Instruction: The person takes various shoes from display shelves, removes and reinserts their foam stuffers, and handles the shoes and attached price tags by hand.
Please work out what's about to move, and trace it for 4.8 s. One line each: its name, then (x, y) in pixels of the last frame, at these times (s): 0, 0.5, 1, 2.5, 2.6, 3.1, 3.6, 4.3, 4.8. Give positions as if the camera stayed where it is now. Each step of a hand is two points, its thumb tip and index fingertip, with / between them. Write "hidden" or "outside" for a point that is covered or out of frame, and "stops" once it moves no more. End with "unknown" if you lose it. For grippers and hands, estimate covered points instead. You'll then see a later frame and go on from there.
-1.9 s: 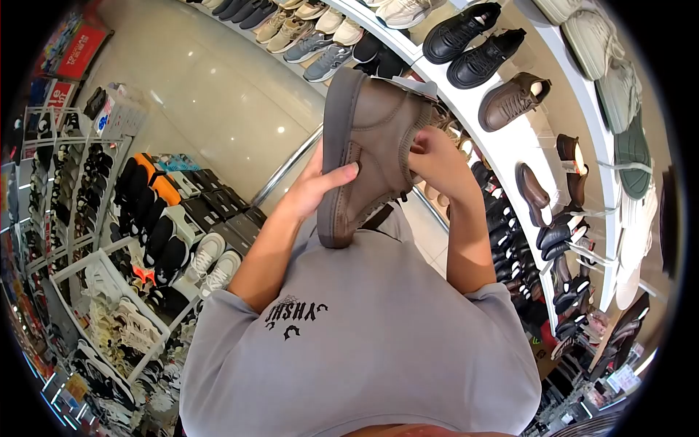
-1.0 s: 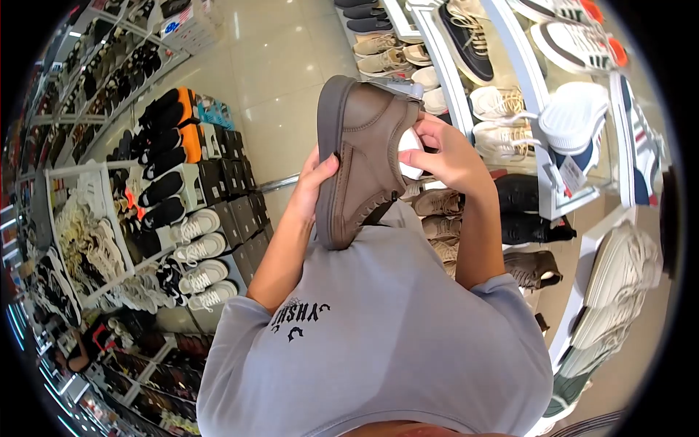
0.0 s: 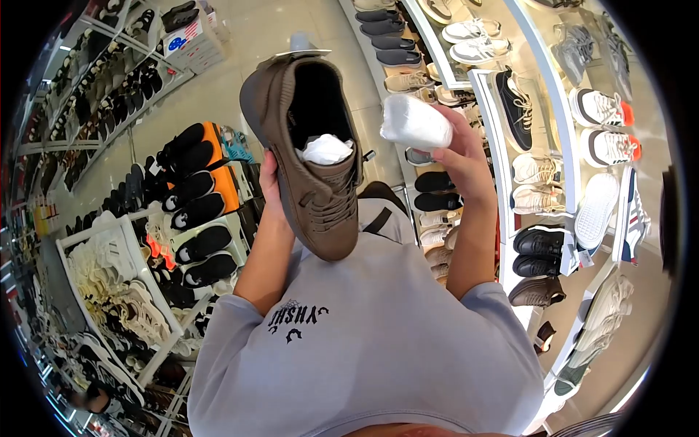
brown leather lace-up shoe: (309, 153) (324, 59) outside outside outside outside outside hidden outside
white foam heel stuffer block: (416, 122) (389, 37) outside outside outside outside hidden hidden hidden
crumpled white tissue paper: (327, 150) (329, 74) outside outside outside outside hidden hidden hidden
left hand: (263, 147)/(315, 125) (298, 34)/(351, 31) outside outside outside outside outside unknown
right hand: (436, 154)/(430, 108) (418, 37)/(380, 43) outside outside outside outside unknown

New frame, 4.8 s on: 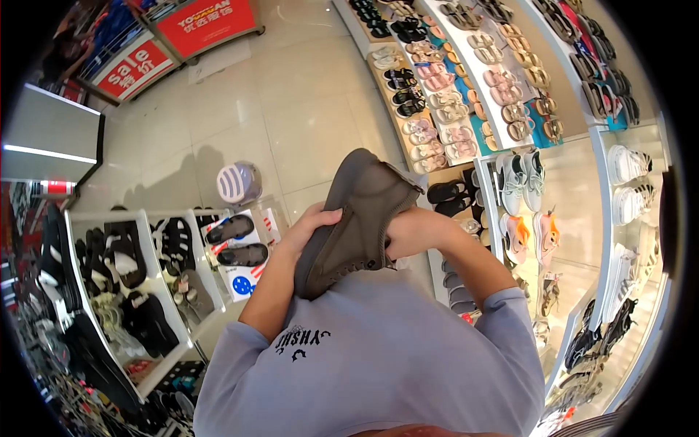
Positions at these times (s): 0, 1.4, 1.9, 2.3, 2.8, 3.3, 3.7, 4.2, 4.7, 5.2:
brown leather lace-up shoe: (355, 219) outside outside outside outside (438, 37) (482, 122) (528, 181) (558, 235) (539, 322)
crumpled white tissue paper: hidden outside outside outside (463, 16) (507, 78) (560, 179) (565, 254) (581, 286) (535, 363)
tapered white foam toe stuffer: hidden outside outside outside (427, 21) (472, 52) (533, 148) (554, 225) (580, 269) hidden
left hand: (339, 212)/(352, 207) outside outside outside outside (428, 9)/(447, 43) (491, 93)/(487, 125) (536, 160)/(530, 170) (573, 224)/(555, 236) (555, 314)/(538, 319)
right hand: (385, 257)/(369, 240) outside outside outside (414, 8)/(471, 22) (489, 76)/(539, 88) (535, 192)/(572, 178) (550, 242)/(565, 241) (577, 275)/(580, 282) (541, 348)/(540, 339)

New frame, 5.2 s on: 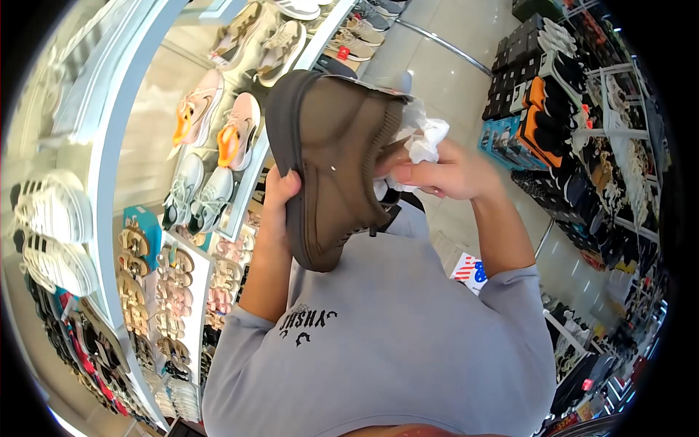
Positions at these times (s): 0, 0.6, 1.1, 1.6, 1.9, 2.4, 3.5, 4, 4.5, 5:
brown leather lace-up shoe: (333, 164) (462, 69) (499, 35) outside outside outside outside outside outside outside
crumpled white tissue paper: (422, 135) (538, 27) outside outside outside outside hidden hidden hidden hidden
left hand: (294, 171)/(322, 143) (468, 26)/(477, 38) outside/(507, 17) outside outside outside unknown
right hand: (391, 174)/(370, 175) (541, 38)/(542, 23) (538, 16)/(534, 32) outside outside unknown

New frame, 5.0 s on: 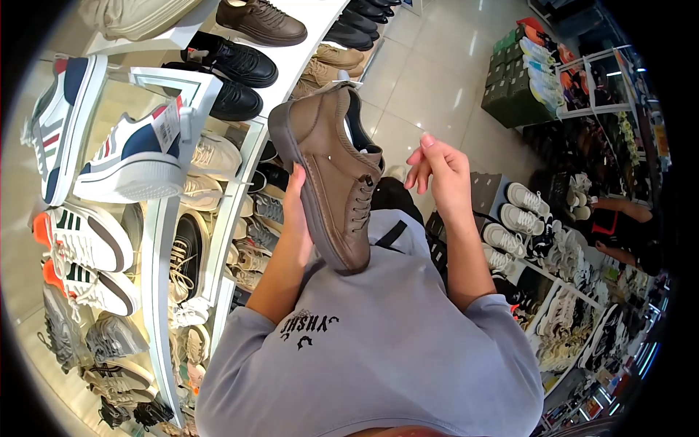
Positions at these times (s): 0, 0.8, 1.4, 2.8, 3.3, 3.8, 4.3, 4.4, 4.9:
brown leather lace-up shoe: (330, 177) (425, 51) (329, 1) (293, 6) stops
black leather slip-on shoe: hidden outside outside outside outside outside outside outside (454, 66)
left hand: (296, 161)/(321, 148) (417, 17)/(433, 21) outside outside (405, 11)/(399, 19) (407, 2)/(401, 11) outside outside (475, 53)/(448, 70)
right hand: (419, 147)/(404, 145) (482, 54)/(463, 29) (383, 2)/(367, 1) outside outside outside outside outside (482, 45)/(460, 33)

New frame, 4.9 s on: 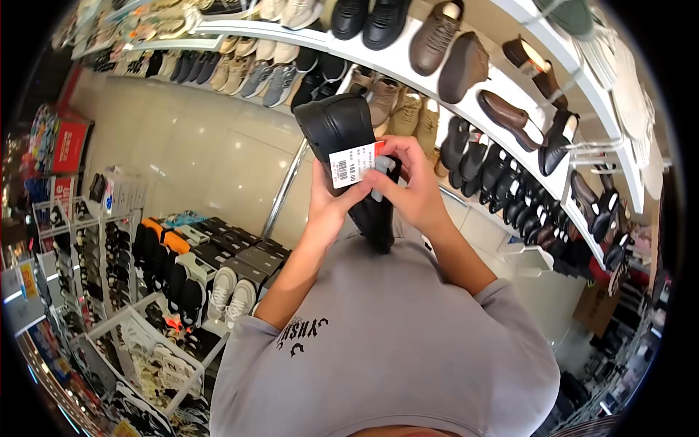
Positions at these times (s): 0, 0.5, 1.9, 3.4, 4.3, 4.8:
black leather slip-on shoe: (352, 164) (256, 169) (127, 97) (69, 112) (52, 140) (53, 118)
rounded white foam heel stuffer: hidden hidden (113, 84) (65, 103) (54, 123) (56, 106)
left hand: (366, 182)/(338, 148) (247, 173)/(252, 151) (113, 103)/(125, 91) (64, 114)/(67, 115) (46, 144)/(51, 139) (46, 121)/(50, 122)
right hand: (368, 179)/(381, 149) (270, 140)/(273, 120) (119, 74)/(117, 75) (65, 104)/(66, 106) (53, 121)/(57, 119) (55, 104)/(58, 103)

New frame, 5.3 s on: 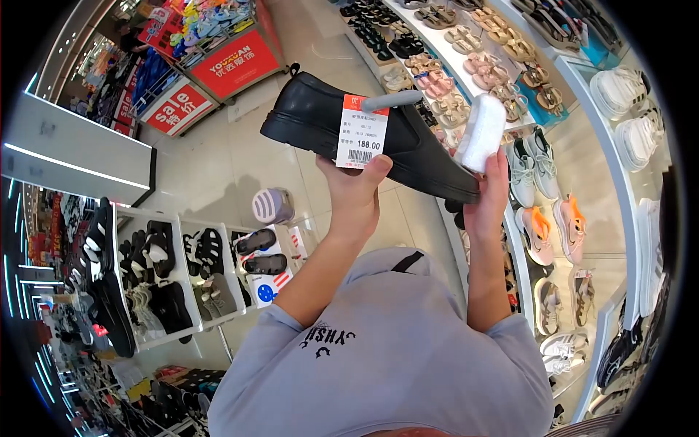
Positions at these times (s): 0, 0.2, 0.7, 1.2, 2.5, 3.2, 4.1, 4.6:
black leather slip-on shoe: (369, 137) (406, 113) (412, 76) (372, 30) (439, 207) (474, 350) outside outside
rounded white foam heel stuffer: (481, 132) (508, 117) (493, 70) (438, 20) (491, 287) (454, 428) outside outside
left hand: (379, 152)/(353, 134) (421, 128)/(378, 110) (415, 82)/(404, 67) (361, 33)/(373, 30) (407, 181)/(457, 184) (488, 326)/(519, 320) outside outside
right hand: (494, 156)/(489, 140) (519, 140)/(509, 122) (511, 81)/(501, 77) (443, 25)/(454, 25) (476, 311)/(507, 299) outside/(456, 434) outside outside

